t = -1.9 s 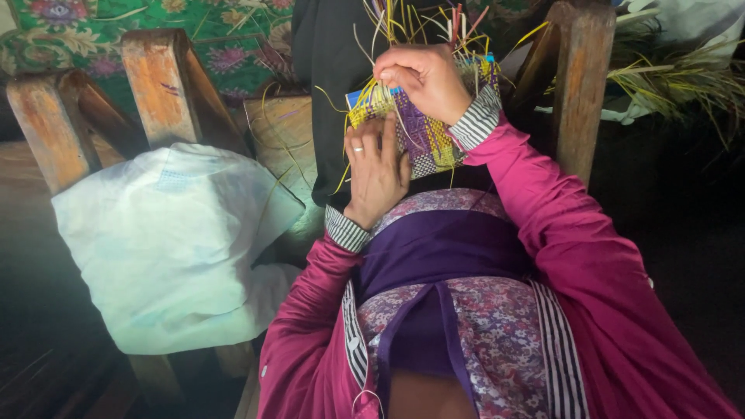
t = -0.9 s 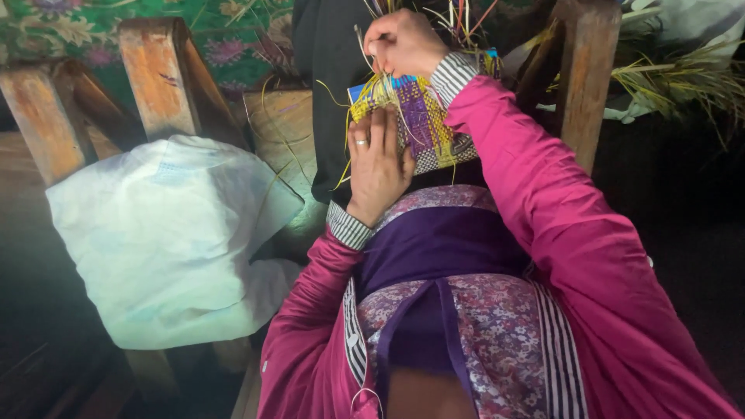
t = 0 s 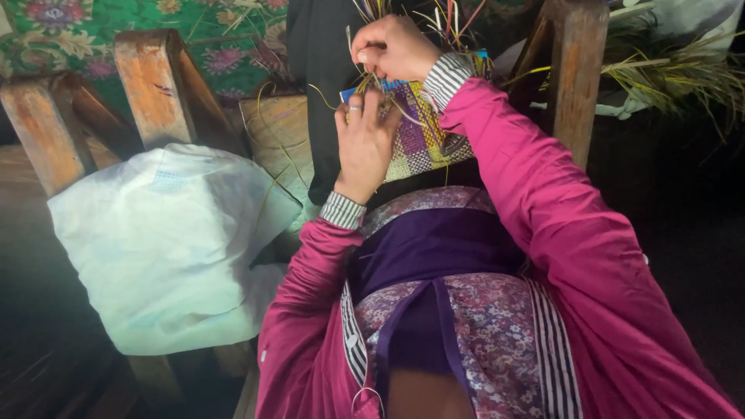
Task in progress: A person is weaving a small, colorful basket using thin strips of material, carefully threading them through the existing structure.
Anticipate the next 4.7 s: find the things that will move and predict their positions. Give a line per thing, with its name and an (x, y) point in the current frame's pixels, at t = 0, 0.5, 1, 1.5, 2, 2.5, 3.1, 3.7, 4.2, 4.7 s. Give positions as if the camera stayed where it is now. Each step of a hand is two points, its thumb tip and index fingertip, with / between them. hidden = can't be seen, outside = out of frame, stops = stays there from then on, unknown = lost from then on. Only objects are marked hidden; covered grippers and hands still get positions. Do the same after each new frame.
left hand: (394, 120)/(392, 107) (389, 154)/(386, 132) (362, 149)/(353, 138) (365, 127)/(369, 107) (285, 118)/(283, 113) (372, 110)/(348, 93) (371, 110)/(348, 93) (381, 113)/(347, 92) stops
right hand: (365, 58)/(359, 62) (368, 59)/(360, 64) (367, 57)/(360, 62) (376, 63)/(368, 60) (376, 59)/(367, 59) (378, 58)/(369, 58) (372, 75)/(365, 73) (372, 58)/(369, 52) (369, 48)/(370, 54) (376, 56)/(375, 61)

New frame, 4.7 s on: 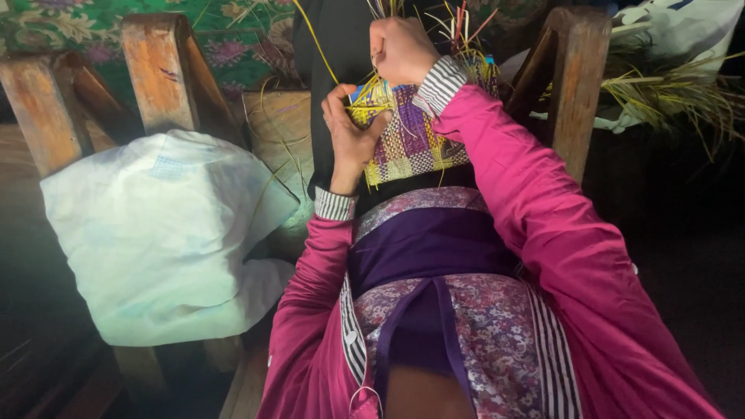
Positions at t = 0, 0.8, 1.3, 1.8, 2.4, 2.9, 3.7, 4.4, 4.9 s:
left hand: (387, 116)/(353, 89) (391, 136)/(348, 92) (389, 135)/(345, 94) (382, 143)/(386, 116) (387, 149)/(390, 118) (390, 153)/(389, 116) (372, 61)/(358, 79) (366, 54)/(362, 60) (356, 26)/(345, 4)
right hand: (383, 52)/(381, 58) (392, 64)/(389, 63) (386, 69)/(390, 74) (386, 69)/(384, 69) (394, 69)/(391, 73) (378, 67)/(383, 59) (384, 69)/(393, 73) (383, 68)/(385, 68) (389, 71)/(386, 70)

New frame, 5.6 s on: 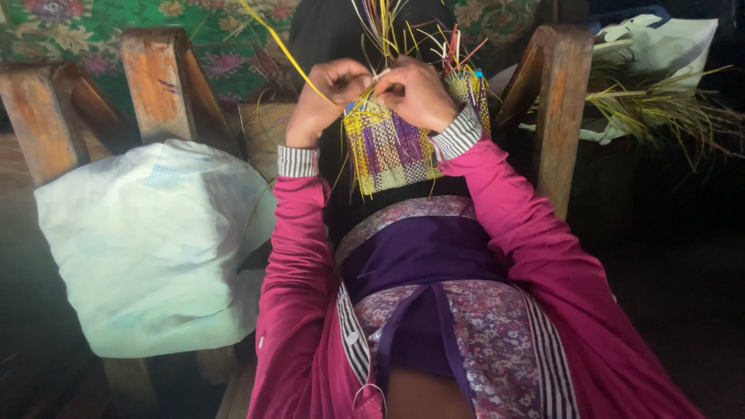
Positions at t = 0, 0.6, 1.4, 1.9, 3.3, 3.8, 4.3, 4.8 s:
left hand: (368, 83)/(371, 84) (367, 79)/(372, 80) (370, 83)/(374, 81) (371, 81)/(375, 82) (370, 84)/(368, 72) (376, 95)/(374, 81) (368, 93)/(369, 84) (365, 100)/(371, 95)
right hand: (385, 98)/(380, 95) (384, 77)/(384, 69) (383, 83)/(383, 71) (382, 78)/(380, 75) (380, 75)/(377, 75) (384, 86)/(381, 83) (390, 85)/(384, 81) (381, 110)/(384, 102)

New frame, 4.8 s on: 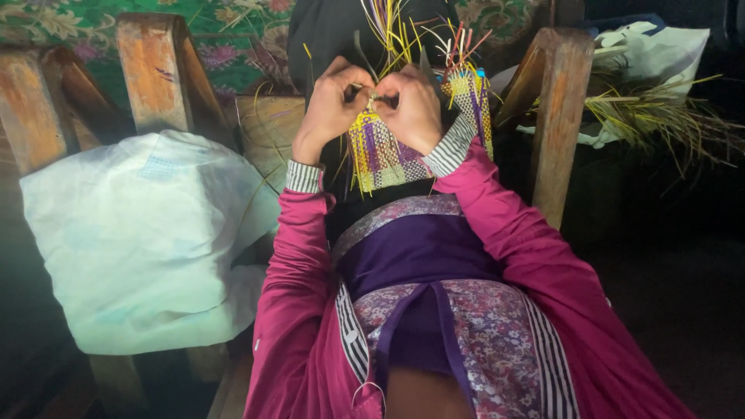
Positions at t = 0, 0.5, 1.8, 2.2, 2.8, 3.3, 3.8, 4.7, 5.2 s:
left hand: (365, 94)/(370, 89) (371, 95)/(377, 91) (373, 94)/(379, 93) (374, 94)/(378, 93) (377, 96)/(382, 91) (368, 101)/(382, 73) (368, 98)/(383, 80) (376, 94)/(398, 73) (357, 94)/(386, 77)
right hand: (380, 105)/(383, 97) (383, 108)/(387, 106) (387, 107)/(387, 106) (386, 106)/(388, 105) (384, 106)/(390, 106) (390, 98)/(391, 97) (399, 102)/(394, 105) (392, 149)/(404, 156) (395, 154)/(401, 158)

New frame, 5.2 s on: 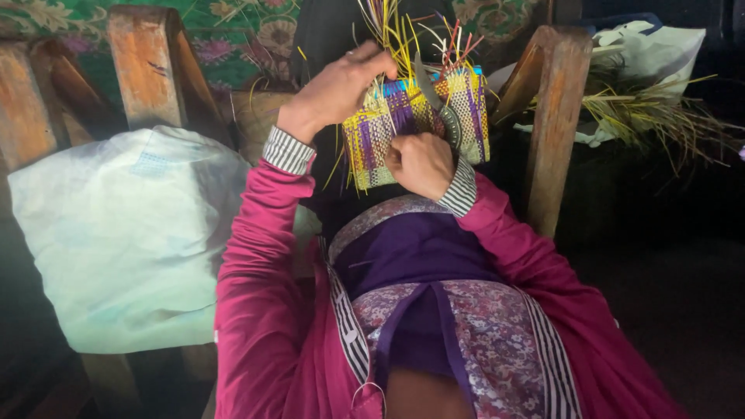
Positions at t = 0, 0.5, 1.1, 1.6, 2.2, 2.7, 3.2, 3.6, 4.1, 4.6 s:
small yellow and purple woven basket: (416, 127) (418, 126) (415, 134) (417, 135) (411, 134) (410, 131) (410, 134) (409, 132) (406, 138) (403, 140)
left hand: (358, 92)/(388, 75) (362, 95)/(381, 81) (372, 105)/(371, 103) (368, 119)/(371, 94) (385, 150)/(382, 139) (381, 152)/(386, 156) (379, 153)/(379, 158) (384, 169)/(387, 151) (409, 194)/(414, 154) (398, 188)/(409, 154)
right hand: (396, 154)/(402, 158) (395, 155)/(403, 155) (387, 150)/(396, 161) (392, 161)/(403, 174) (400, 205)/(406, 208) (403, 200)/(391, 184) (394, 191)/(387, 193) (376, 82)/(378, 72) (375, 79)/(365, 79) (377, 78)/(370, 79)

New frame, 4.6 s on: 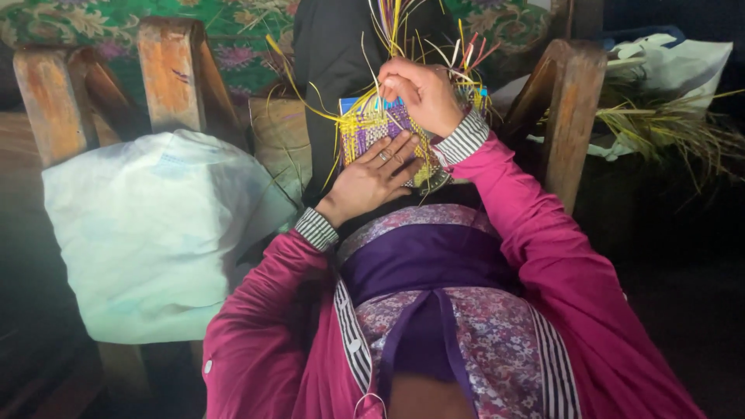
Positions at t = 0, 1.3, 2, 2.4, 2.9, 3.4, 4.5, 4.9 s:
left hand: (410, 190)/(421, 156) (412, 188)/(404, 143) stops
right hand: (389, 82)/(383, 82) (376, 69)/(374, 76) (382, 77)/(373, 76) (386, 103)/(377, 102) (392, 97)/(380, 89) (380, 72)/(374, 66) (382, 81)/(382, 80) (381, 86)/(382, 86)

